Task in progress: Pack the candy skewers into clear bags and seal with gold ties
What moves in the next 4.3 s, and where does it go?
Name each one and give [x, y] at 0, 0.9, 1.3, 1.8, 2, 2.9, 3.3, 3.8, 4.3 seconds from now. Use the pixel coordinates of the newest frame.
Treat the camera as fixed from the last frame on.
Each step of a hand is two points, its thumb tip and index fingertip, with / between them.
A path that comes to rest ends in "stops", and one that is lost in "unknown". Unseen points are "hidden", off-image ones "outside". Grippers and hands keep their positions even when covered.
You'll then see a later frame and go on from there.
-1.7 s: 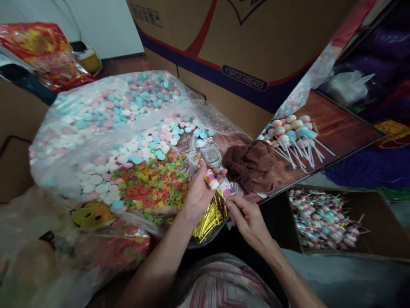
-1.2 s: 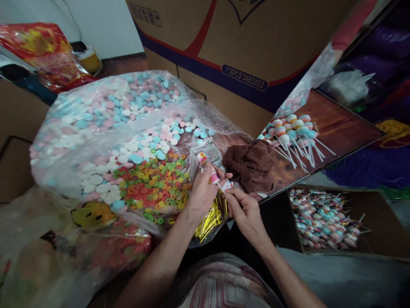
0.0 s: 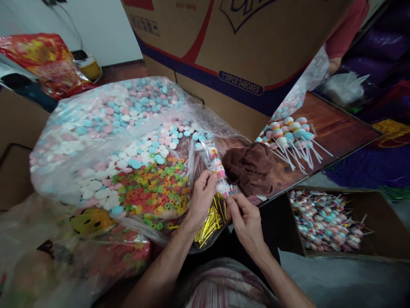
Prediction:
candy skewer in a clear printed bag: [218, 169] [216, 167] [212, 164] [207, 168] [184, 156] [174, 155] [162, 156] [166, 157] [180, 159]
gold twist tie: hidden hidden hidden hidden hidden hidden hidden [210, 190] [204, 176]
right hand: [228, 198]/[227, 208] [233, 196]/[232, 208] [230, 185]/[227, 198] [217, 190]/[216, 215] [211, 199]/[215, 213] [207, 200]/[202, 204] [196, 183]/[193, 183] [210, 180]/[210, 181] [207, 176]/[208, 181]

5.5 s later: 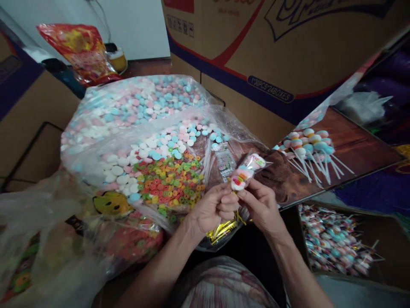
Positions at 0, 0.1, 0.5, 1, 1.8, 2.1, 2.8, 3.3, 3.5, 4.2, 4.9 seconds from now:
candy skewer in a clear printed bag: [243, 175] [251, 179] [243, 175] [243, 170] [245, 187] [249, 176] [380, 215] hidden hidden hidden hidden
gold twist tie: [238, 194] [244, 202] [235, 193] [241, 193] [244, 189] [257, 191] hidden hidden hidden hidden hidden
left hand: [236, 189]/[237, 190] [244, 192]/[241, 196] [237, 188]/[238, 185] [239, 186]/[236, 184] [240, 178]/[246, 189] [261, 191]/[262, 189] [239, 178]/[237, 174] [235, 185]/[233, 179] [236, 180]/[234, 181] [235, 179]/[233, 191] [232, 168]/[222, 171]
right hand: [238, 190]/[235, 185] [242, 194]/[237, 184] [235, 189]/[231, 183] [248, 193]/[238, 188] [258, 186]/[254, 190] [265, 195]/[257, 194] [369, 232]/[346, 228] [249, 208]/[245, 209] [252, 208]/[247, 208] [250, 179]/[247, 182] [254, 179]/[262, 196]

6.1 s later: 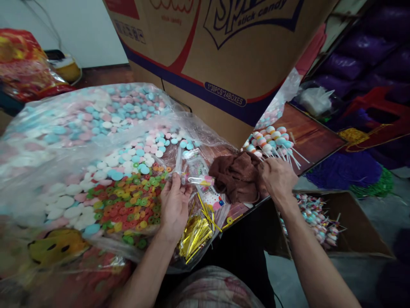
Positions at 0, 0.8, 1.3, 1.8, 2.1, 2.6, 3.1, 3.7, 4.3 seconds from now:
pastel candy skewer: hidden [225, 189] [220, 193] [216, 195] [213, 195] [205, 195] [202, 196] [198, 190] [199, 194]
clear printed candy bag: [194, 180] [188, 180] [187, 181] [188, 182] [192, 183] [198, 186] [197, 185] [196, 183] [196, 189]
left hand: [178, 171]/[179, 174] [173, 173]/[173, 176] [173, 173]/[173, 172] [176, 173]/[174, 173] [178, 175]/[178, 178] [188, 176]/[191, 178] [190, 176]/[195, 179] [192, 176]/[200, 182] [180, 174]/[192, 173]
right hand: [266, 162]/[264, 165] [250, 207]/[247, 208] [247, 209]/[244, 211] [242, 211]/[240, 216] [238, 211]/[235, 215] [227, 214]/[223, 215] [219, 213]/[217, 222] [214, 209]/[213, 223] [220, 213]/[215, 212]

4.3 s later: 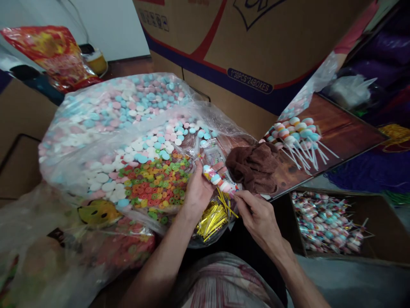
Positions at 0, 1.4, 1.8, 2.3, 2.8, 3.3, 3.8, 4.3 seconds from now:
clear printed candy bag: [213, 175] [213, 169] [212, 173] [213, 171] [214, 177] [212, 177] [215, 173] [218, 165]
left hand: [199, 159]/[210, 159] [218, 163]/[220, 169] [221, 166]/[220, 172] [222, 166]/[223, 170] [211, 161]/[214, 166] [220, 165]/[219, 171] [222, 166]/[222, 172] [221, 163]/[229, 170]
right hand: [238, 198]/[232, 198] [231, 195]/[226, 198] [234, 197]/[228, 197] [229, 199]/[223, 192] [226, 202]/[223, 182] [225, 202]/[217, 185] [229, 194]/[229, 190] [229, 189]/[228, 189]

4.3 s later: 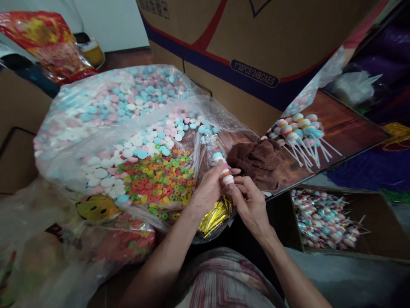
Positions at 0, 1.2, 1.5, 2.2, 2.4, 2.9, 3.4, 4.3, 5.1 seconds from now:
pastel candy skewer: [224, 169] [221, 174] [220, 173] [223, 170] [217, 173] [217, 170] [217, 169] [213, 170] [217, 161]
clear printed candy bag: [220, 161] [217, 168] [216, 167] [221, 165] [215, 169] [215, 168] [215, 166] [212, 168] [216, 157]
left hand: [222, 159]/[231, 166] [224, 163]/[226, 168] [222, 162]/[225, 168] [219, 158]/[227, 164] [215, 158]/[220, 164] [215, 160]/[223, 166] [213, 159]/[220, 162] [212, 157]/[215, 162] [231, 168]/[230, 170]
right hand: [230, 186]/[229, 186] [237, 193]/[223, 179] [234, 193]/[221, 180] [233, 188]/[228, 186] [231, 191]/[226, 188] [232, 188]/[225, 186] [226, 189]/[220, 190] [224, 192]/[217, 179] [229, 179]/[229, 181]

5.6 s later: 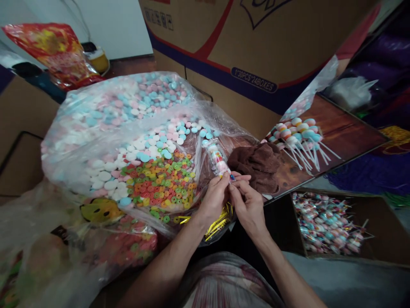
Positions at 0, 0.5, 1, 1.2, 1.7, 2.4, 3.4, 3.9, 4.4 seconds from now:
pastel candy skewer: [218, 163] [220, 166] [217, 164] [215, 159] [214, 158] [237, 169] [294, 200] [308, 203] [313, 231]
clear printed candy bag: [217, 161] [219, 164] [215, 162] [213, 156] [214, 155] [239, 167] [296, 199] [311, 201] [313, 231]
gold twist tie: hidden hidden hidden hidden [223, 196] [230, 184] [280, 215] [297, 216] [320, 220]
left hand: [233, 171]/[241, 176] [229, 167]/[235, 173] [231, 174]/[235, 175] [229, 176]/[235, 172] [218, 171]/[213, 172] [230, 183]/[228, 183] [282, 215]/[280, 210] [314, 223]/[293, 217] [316, 214]/[309, 232]
right hand: [232, 186]/[229, 193] [234, 191]/[232, 198] [234, 179]/[233, 193] [230, 179]/[227, 199] [235, 207]/[230, 207] [233, 182]/[234, 190] [281, 211]/[277, 211] [304, 225]/[288, 215] [322, 226]/[312, 228]

